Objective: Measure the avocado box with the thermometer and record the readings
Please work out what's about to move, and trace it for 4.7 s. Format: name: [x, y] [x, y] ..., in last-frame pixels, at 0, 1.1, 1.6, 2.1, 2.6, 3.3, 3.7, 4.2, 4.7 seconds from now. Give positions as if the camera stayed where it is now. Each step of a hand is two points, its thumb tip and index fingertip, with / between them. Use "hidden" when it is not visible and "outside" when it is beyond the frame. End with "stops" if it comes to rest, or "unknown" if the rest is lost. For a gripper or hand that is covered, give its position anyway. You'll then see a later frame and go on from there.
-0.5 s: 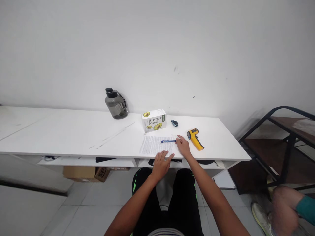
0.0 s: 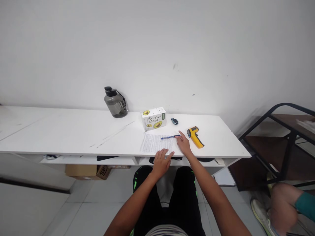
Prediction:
yellow infrared thermometer: [195, 136] [195, 136] [195, 136] [195, 135] [194, 134] [194, 135] [193, 134] [194, 136] [172, 154]
white avocado Super Meal box: [154, 119] [154, 119] [154, 119] [154, 119] [154, 119] [154, 119] [153, 118] [144, 118] [149, 138]
left hand: [169, 159]/[173, 152] [169, 159]/[173, 152] [169, 159]/[173, 152] [169, 159]/[172, 151] [169, 159]/[171, 153] [158, 135]/[153, 124] [153, 121]/[144, 114] [141, 126]/[136, 121] [147, 146]/[139, 138]
right hand: [177, 137]/[178, 131] [177, 136]/[177, 133] [186, 135]/[187, 131] [190, 137]/[198, 133] [190, 138]/[196, 135] [191, 138]/[195, 135] [190, 138]/[195, 134] [190, 137]/[193, 137] [177, 167]/[169, 156]

